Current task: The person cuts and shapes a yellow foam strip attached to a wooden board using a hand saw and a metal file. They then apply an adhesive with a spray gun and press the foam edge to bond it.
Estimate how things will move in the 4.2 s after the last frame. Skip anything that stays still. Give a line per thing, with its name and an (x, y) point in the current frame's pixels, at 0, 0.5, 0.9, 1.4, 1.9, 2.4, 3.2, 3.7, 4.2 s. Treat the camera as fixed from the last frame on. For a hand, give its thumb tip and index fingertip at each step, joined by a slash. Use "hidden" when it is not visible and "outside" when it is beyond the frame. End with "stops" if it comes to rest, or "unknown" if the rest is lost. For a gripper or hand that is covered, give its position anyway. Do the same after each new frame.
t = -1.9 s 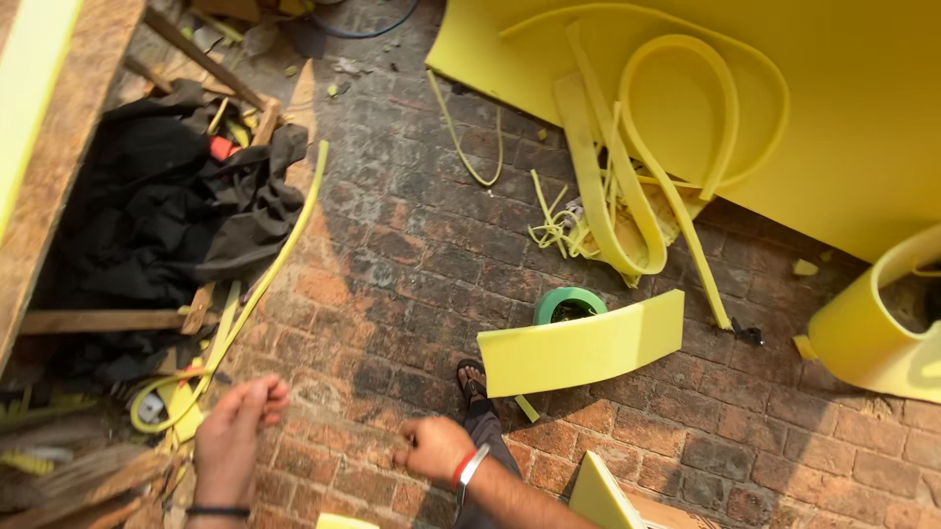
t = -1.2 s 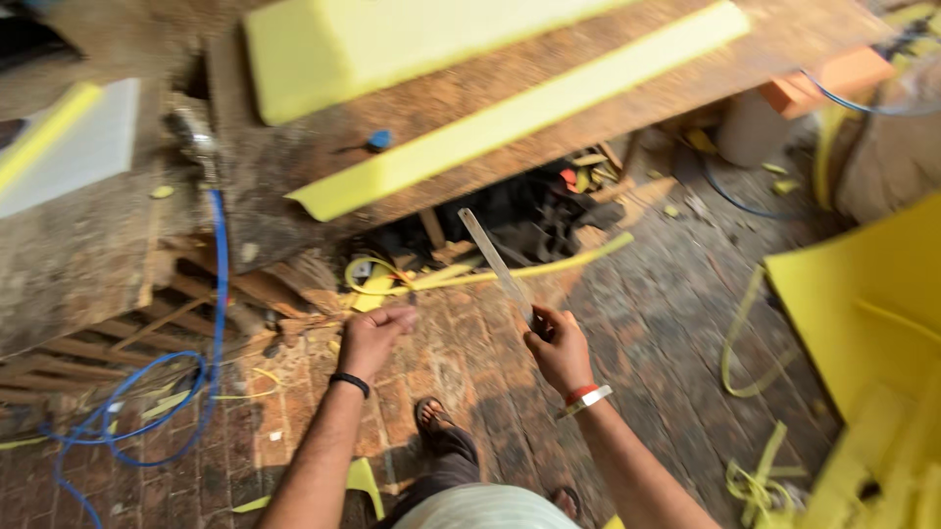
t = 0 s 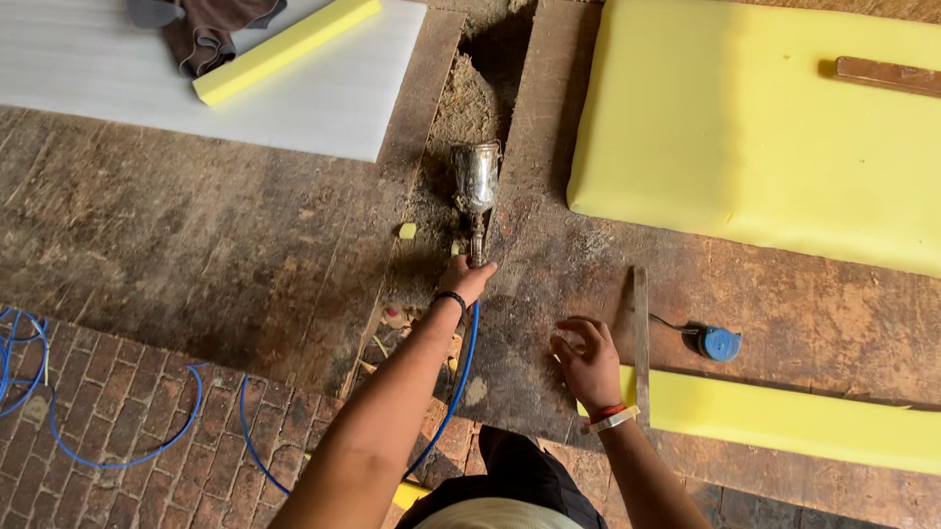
metal spray gun with glue-crusted cup: (476, 198) (504, 181) (730, 460) hidden hidden hidden hidden hidden hidden
blue air hose: (463, 375) (436, 398) outside outside outside outside outside outside outside
left hand: (493, 263)/(470, 262) (492, 268)/(481, 264) (581, 441)/(589, 405) outside outside outside outside outside outside
right hand: (556, 338)/(560, 323) (547, 327)/(553, 314) (579, 410)/(657, 394) outside outside outside outside outside outside

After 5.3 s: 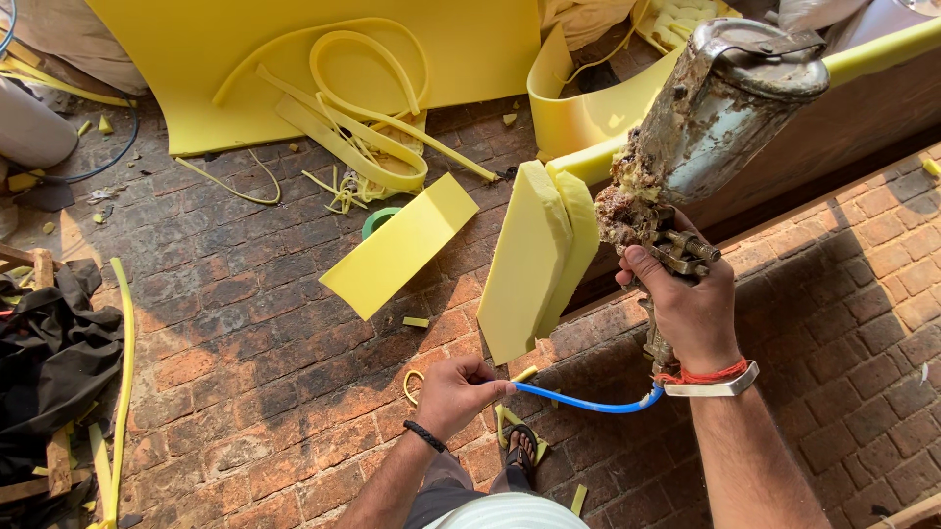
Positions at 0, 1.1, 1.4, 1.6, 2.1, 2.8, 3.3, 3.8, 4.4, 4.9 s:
metal spray gun with glue-crusted cup: (688, 147) (716, 159) (726, 195) (711, 233) (727, 253) (689, 295) (685, 302) (659, 342) (661, 367) (629, 372)
blue air hose: (576, 403) (601, 404) (607, 416) (606, 434) (601, 437) (595, 456) (597, 462) (584, 486) (567, 483) (567, 499)
left hand: (510, 388)/(496, 387) (538, 392)/(521, 392) (544, 401)/(525, 399) (546, 411)/(524, 410) (544, 427)/(524, 427) (542, 448)/(523, 448) (545, 456)/(526, 459) (538, 478)/(518, 479) (527, 480)/(511, 484) (531, 495)/(513, 499)
right hand: (633, 247)/(644, 208) (658, 261)/(669, 221) (666, 289)/(671, 260) (663, 317)/(665, 289) (668, 333)/(673, 311) (646, 357)/(652, 337) (645, 364)/(649, 351) (629, 390)/(634, 373) (617, 410)/(622, 398) (604, 416)/(605, 414)

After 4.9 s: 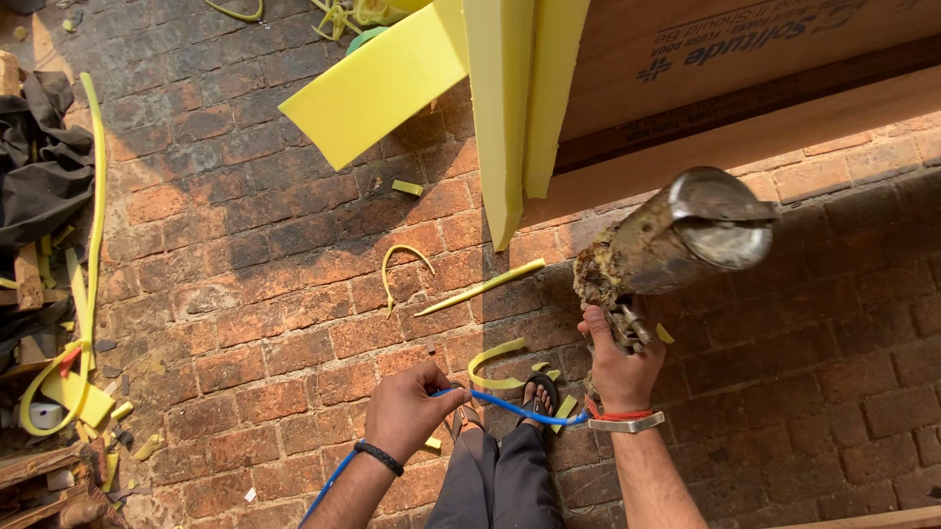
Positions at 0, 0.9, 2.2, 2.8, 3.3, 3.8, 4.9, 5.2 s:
metal spray gun with glue-crusted cup: (650, 250) (641, 267) (678, 199) (770, 78) outside hidden (650, 187) (645, 187)
blue air hose: (518, 410) (510, 422) (512, 418) (516, 419) (513, 378) (526, 338) (524, 450) (531, 450)
left hand: (467, 396)/(443, 397) (457, 413)/(435, 421) (440, 395)/(418, 401) (422, 391)/(399, 392) (402, 364)/(381, 365) (408, 332)/(383, 336) (453, 439)/(424, 456) (458, 442)/(431, 457)
right hand: (594, 310)/(598, 308) (575, 324)/(582, 318) (596, 300)/(612, 273) (637, 250)/(659, 207) (689, 146)/(724, 102) outside (596, 281)/(602, 272) (595, 281)/(604, 268)

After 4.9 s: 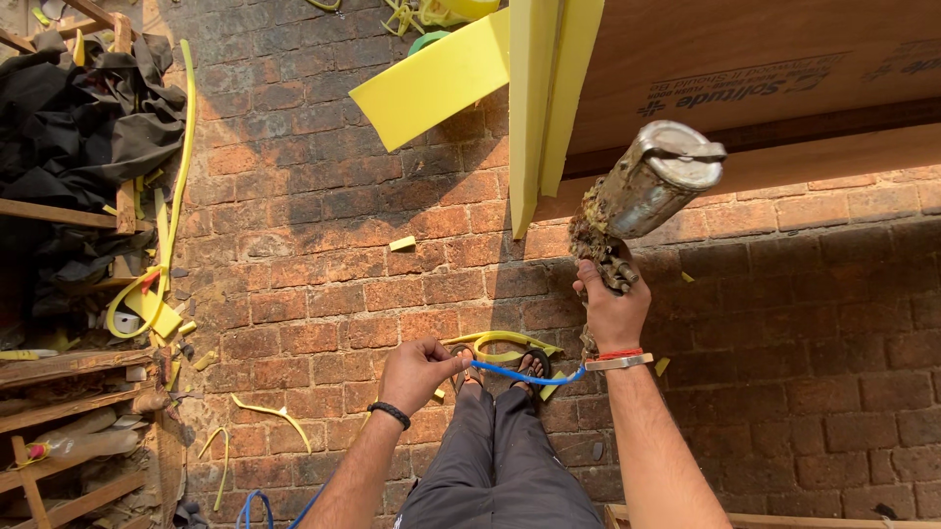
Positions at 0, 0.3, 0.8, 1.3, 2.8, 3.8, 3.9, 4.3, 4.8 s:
metal spray gun with glue-crusted cup: (632, 198) (631, 199) (643, 211) (713, 146) outside outside outside outside outside
blue air hose: (518, 376) (523, 377) (523, 384) (531, 370) (508, 194) (434, 155) (380, 160) (135, 191) outside
left hand: (468, 360)/(445, 370) (471, 362)/(451, 371) (471, 368)/(451, 380) (466, 352)/(450, 357) (441, 186)/(427, 192) (381, 154)/(365, 154) (337, 162)/(322, 162) (126, 202)/(123, 212) outside
right hand: (585, 261)/(591, 256) (584, 261)/(594, 253) (592, 269)/(608, 252) (623, 234)/(657, 198) outside outside outside outside outside

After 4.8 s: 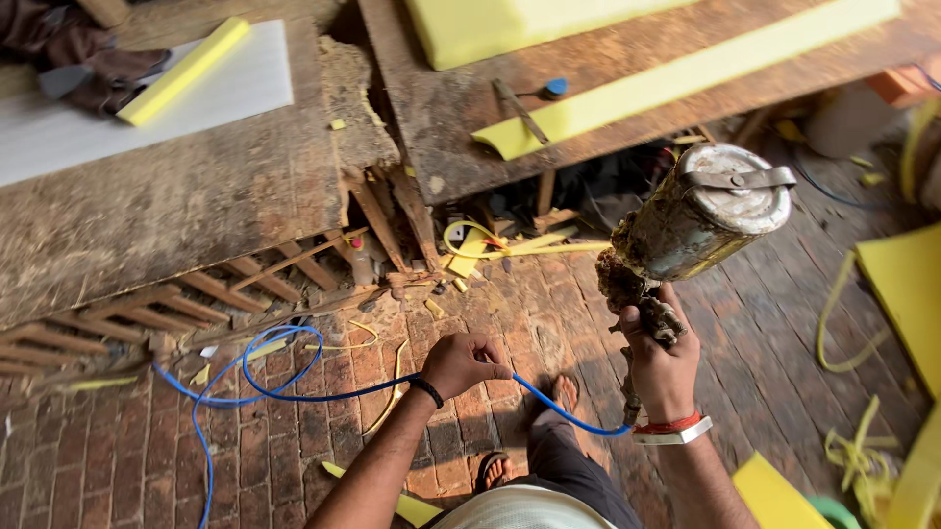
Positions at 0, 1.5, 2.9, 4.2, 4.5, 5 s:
metal spray gun with glue-crusted cup: (673, 235) (376, 100) (390, 102) hidden hidden hidden
long flat metal blade: (522, 112) (522, 112) (528, 146) outside outside outside
blue air hose: (551, 404) (389, 188) (389, 188) hidden hidden hidden
left hand: (509, 375)/(491, 368) (363, 208)/(365, 211) (442, 198)/(444, 201) outside outside outside
right hand: (629, 307)/(645, 276) (393, 153)/(407, 139) (540, 179)/(551, 185) outside outside outside

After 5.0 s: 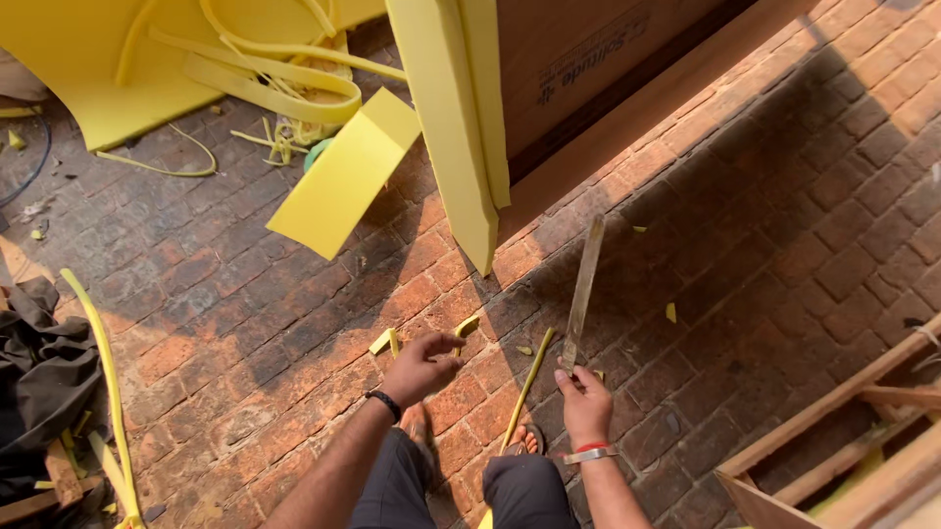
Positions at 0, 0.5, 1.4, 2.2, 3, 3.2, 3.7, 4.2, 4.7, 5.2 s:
long flat metal blade: (584, 291) (550, 246) (491, 212) (488, 216) (484, 220) (482, 220) (483, 224) (482, 214) stops
left hand: (458, 362)/(461, 346) (485, 243)/(450, 210) (468, 224)/(443, 194) (480, 230)/(460, 202) (478, 233)/(458, 208) stops
right hand: (559, 373)/(565, 364) (523, 306)/(526, 303) (489, 267)/(494, 257) (485, 264)/(490, 253) (481, 259)/(487, 249) (484, 256)/(488, 247) (483, 261)/(488, 252) (479, 270)/(483, 263) stops

